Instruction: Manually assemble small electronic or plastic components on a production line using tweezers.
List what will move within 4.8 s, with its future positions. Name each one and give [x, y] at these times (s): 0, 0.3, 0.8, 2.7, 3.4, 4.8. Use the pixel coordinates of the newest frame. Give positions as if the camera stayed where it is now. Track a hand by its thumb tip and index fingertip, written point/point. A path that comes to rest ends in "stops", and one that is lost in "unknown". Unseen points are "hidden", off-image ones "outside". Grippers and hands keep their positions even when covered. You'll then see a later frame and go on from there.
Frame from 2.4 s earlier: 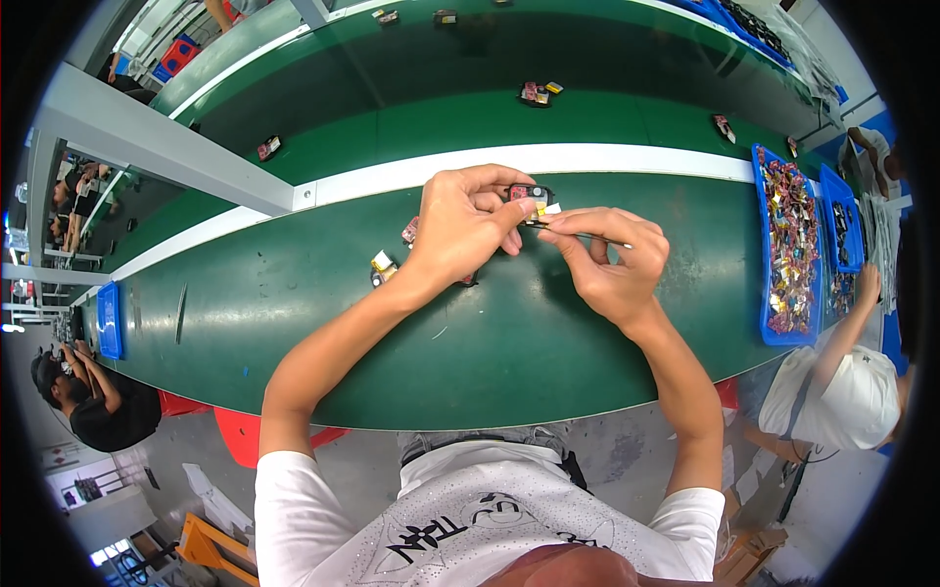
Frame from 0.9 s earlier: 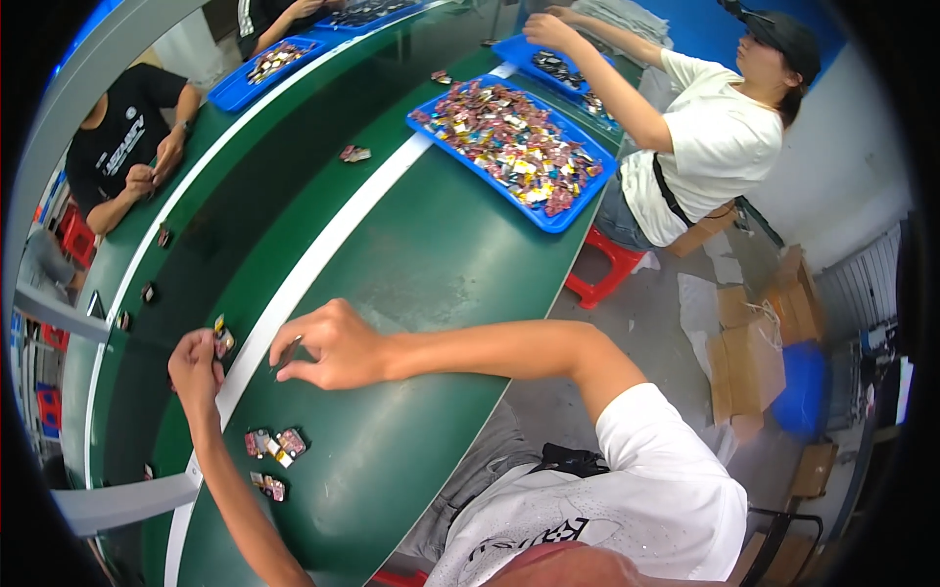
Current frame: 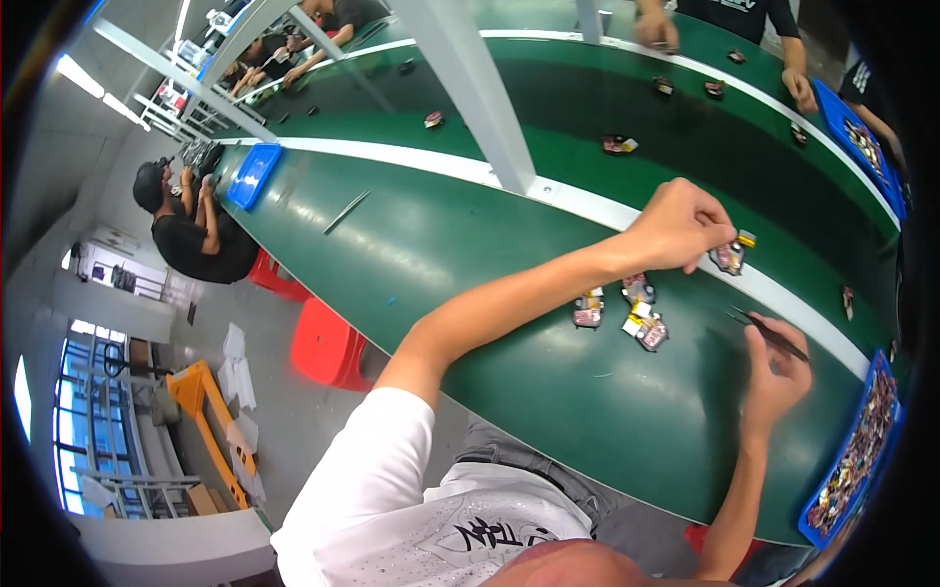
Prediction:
black tweezers: [771, 335] [777, 340] [764, 335] hidden [770, 346] [747, 355]
small black module with pink board and yellow-taped battery: [730, 254] [733, 258] [730, 288] [746, 308] [744, 307] [734, 304]
left hand: [721, 233]/[716, 240] [732, 238]/[727, 245] [721, 273]/[716, 269] [736, 291]/[741, 288] [738, 291]/[742, 285] [729, 314]/[731, 292]

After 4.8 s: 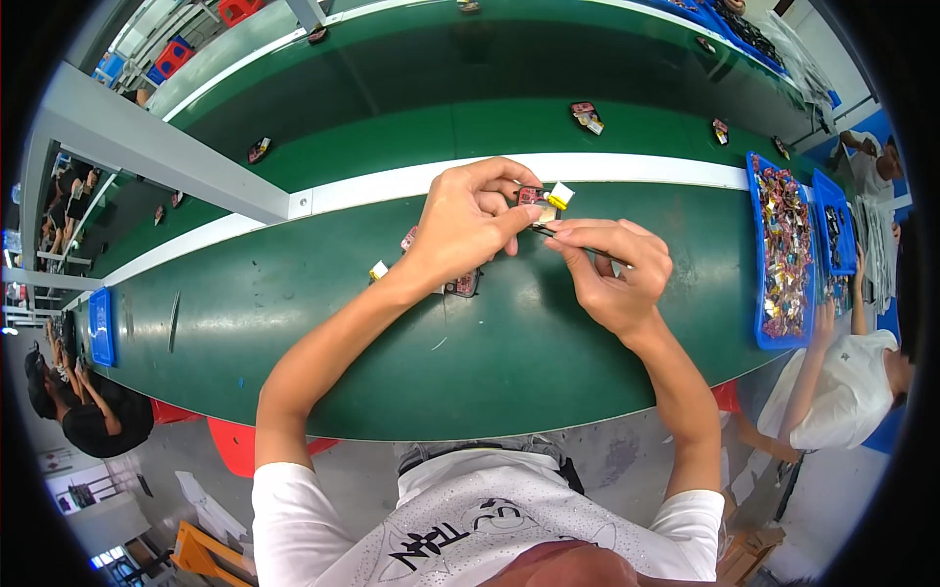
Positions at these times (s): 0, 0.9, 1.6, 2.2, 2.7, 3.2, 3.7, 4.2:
black tweezers: [583, 247] [580, 246] [583, 220] [583, 230] [611, 200] [601, 206] [648, 188] [662, 178]
small black module with pink board and yellow-taped battery: [539, 204] [537, 216] [398, 94] [377, 98] stops
small black module with pink board and yellow-taped battery: [586, 117] [586, 117] [586, 117] [569, 123] [570, 189] [549, 207] [527, 237] [541, 238]
left hand: [541, 215]/[535, 192] [531, 201]/[528, 205] [393, 83]/[386, 81] [523, 101]/[518, 97] [515, 165]/[515, 156] [532, 192]/[534, 184] [567, 198]/[562, 193] [577, 192]/[578, 185]
right hand: [558, 238]/[564, 238] [554, 241]/[563, 240] [572, 210]/[586, 208] [564, 222]/[574, 219] [576, 207]/[589, 199] [576, 211]/[590, 202] [618, 192]/[622, 181] [635, 178]/[636, 166]

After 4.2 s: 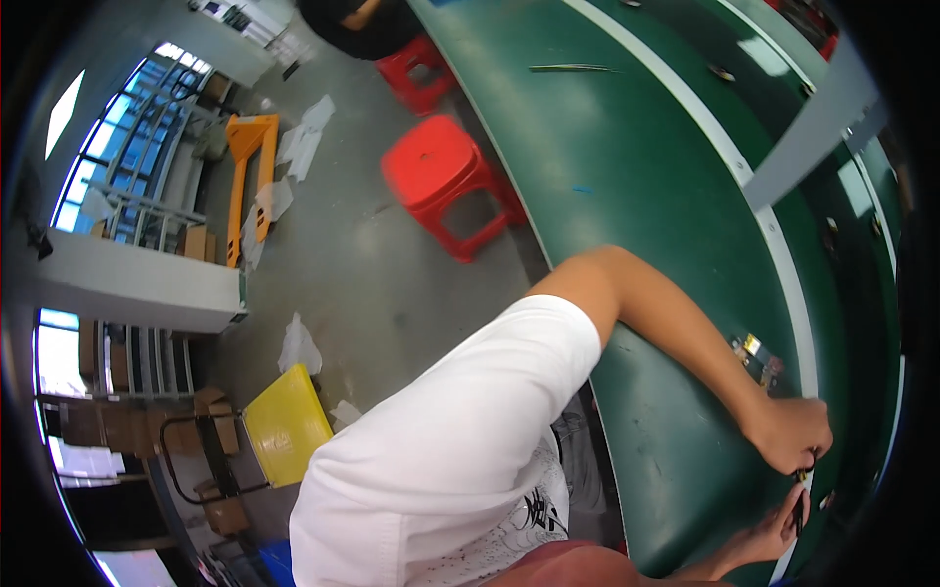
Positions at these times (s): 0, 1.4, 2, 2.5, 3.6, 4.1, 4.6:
black tweezers: [797, 511] [791, 486] [786, 491] [785, 485] [783, 494] stops
small black module with pink board and yellow-taped battery: [802, 473] [803, 452] [791, 459] [786, 450] [798, 450] [794, 449] [790, 446]
left hand: [798, 461]/[801, 457] [803, 427]/[800, 422] [801, 442]/[790, 444] [798, 440]/[787, 443] [807, 432]/[808, 433] stops
right hand: [798, 492]/[803, 488] [787, 465]/[790, 472] [781, 471]/[788, 476] [777, 465]/[784, 472] [782, 471]/[790, 481] stops

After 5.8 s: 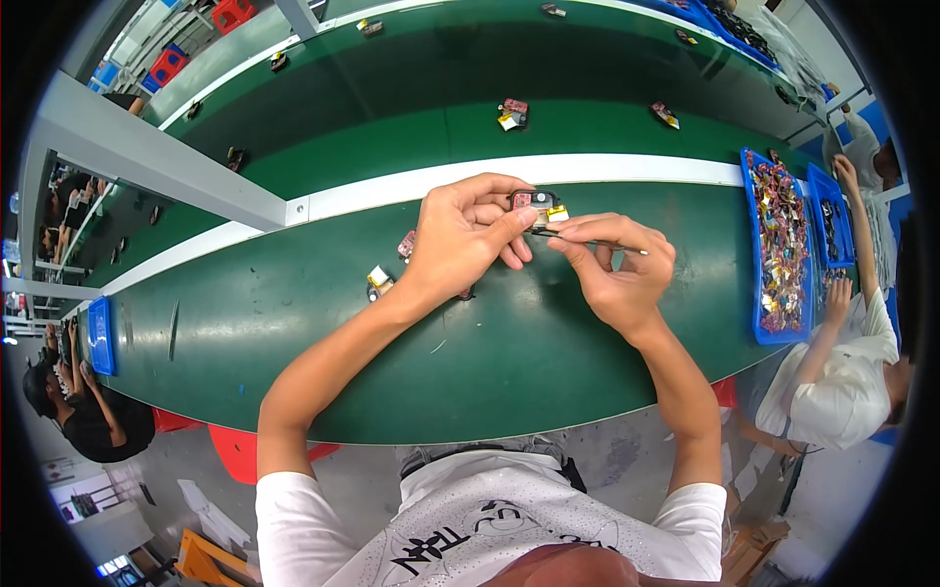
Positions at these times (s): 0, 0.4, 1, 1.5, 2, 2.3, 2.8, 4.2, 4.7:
black tweezers: [590, 242] [580, 248] [592, 214] [575, 221] [569, 222] [572, 219] [573, 218] [584, 219] [586, 213]
small black module with pink board and yellow-taped battery: [538, 210] [532, 215] [439, 121] [357, 116] stops
small black module with pink board and yellow-taped battery: [513, 114] [513, 114] [513, 114] [478, 115] [449, 127] [438, 144] [413, 156] [520, 212] [522, 208]
left hand: [532, 209]/[533, 193] [526, 210]/[525, 203] [430, 120]/[426, 117] [463, 92]/[463, 84] [459, 118]/[464, 110] [461, 125]/[462, 119] [436, 124]/[443, 119] [507, 210]/[508, 205] [513, 207]/[512, 200]
right hand: [557, 236]/[569, 233] [552, 241]/[563, 241] [567, 208]/[579, 204] [549, 221]/[560, 214] [547, 222]/[557, 213] [554, 218]/[562, 210] [553, 216]/[562, 206] [553, 225]/[566, 214] [555, 223]/[567, 213]

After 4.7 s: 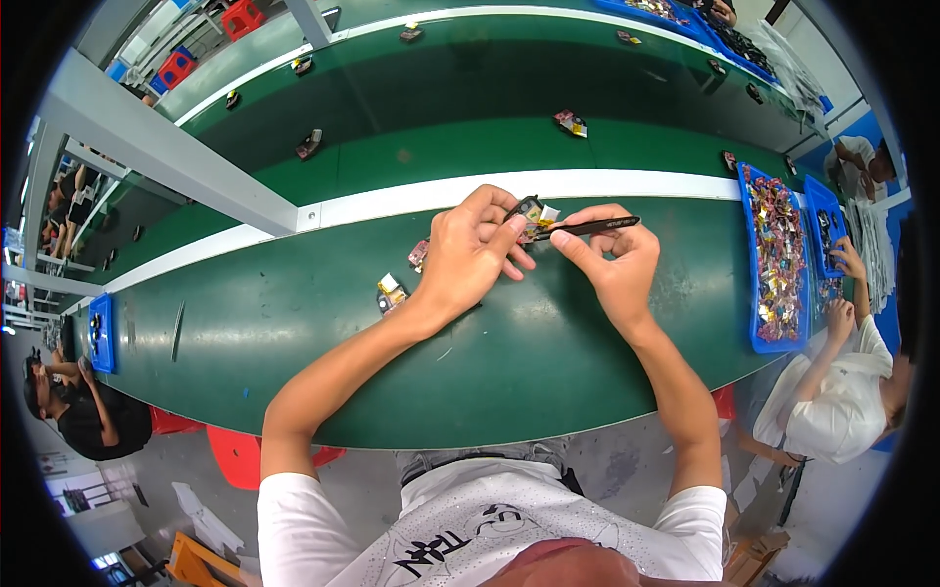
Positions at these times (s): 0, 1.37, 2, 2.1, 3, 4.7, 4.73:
black tweezers: [589, 227] [588, 225] [590, 226] [592, 226] [595, 243] [581, 257] [581, 258]
left hand: [519, 220]/[518, 214] [525, 223]/[524, 214] [522, 222]/[525, 211] [524, 222]/[528, 211] [526, 225]/[539, 216] [532, 234]/[538, 212] [532, 234]/[537, 212]
right hand: [559, 236]/[571, 227] [564, 233]/[574, 222] [564, 236]/[573, 220] [564, 239]/[574, 225] [561, 246]/[571, 236] [560, 256]/[566, 253] [560, 255]/[565, 253]

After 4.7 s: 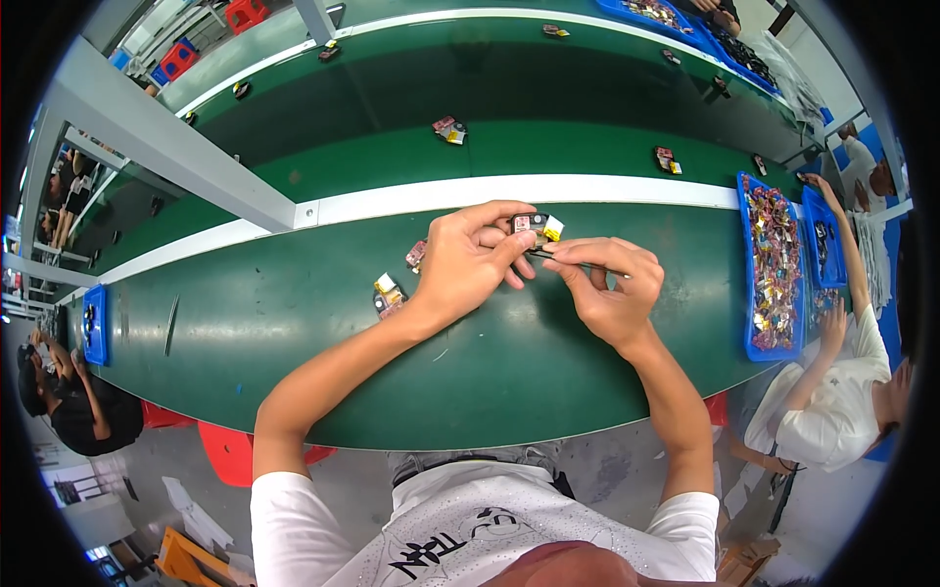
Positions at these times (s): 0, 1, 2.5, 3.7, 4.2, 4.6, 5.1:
black tweezers: [579, 261] [584, 240] [595, 229] [602, 235] [603, 236] [604, 236] [595, 245]
small black module with pink board and yellow-taped battery: [535, 233] [370, 117] [291, 139] stops
small black module with pink board and yellow-taped battery: [449, 131] [449, 131] [550, 222] [561, 235] [564, 226] stops
left hand: [530, 236]/[536, 215] [364, 114]/[355, 111] [526, 207]/[517, 208] [536, 207]/[541, 214] [539, 208]/[545, 205] stops
right hand: [558, 258]/[563, 257] [569, 233]/[578, 233] [567, 234]/[578, 227] [571, 237]/[581, 231] stops

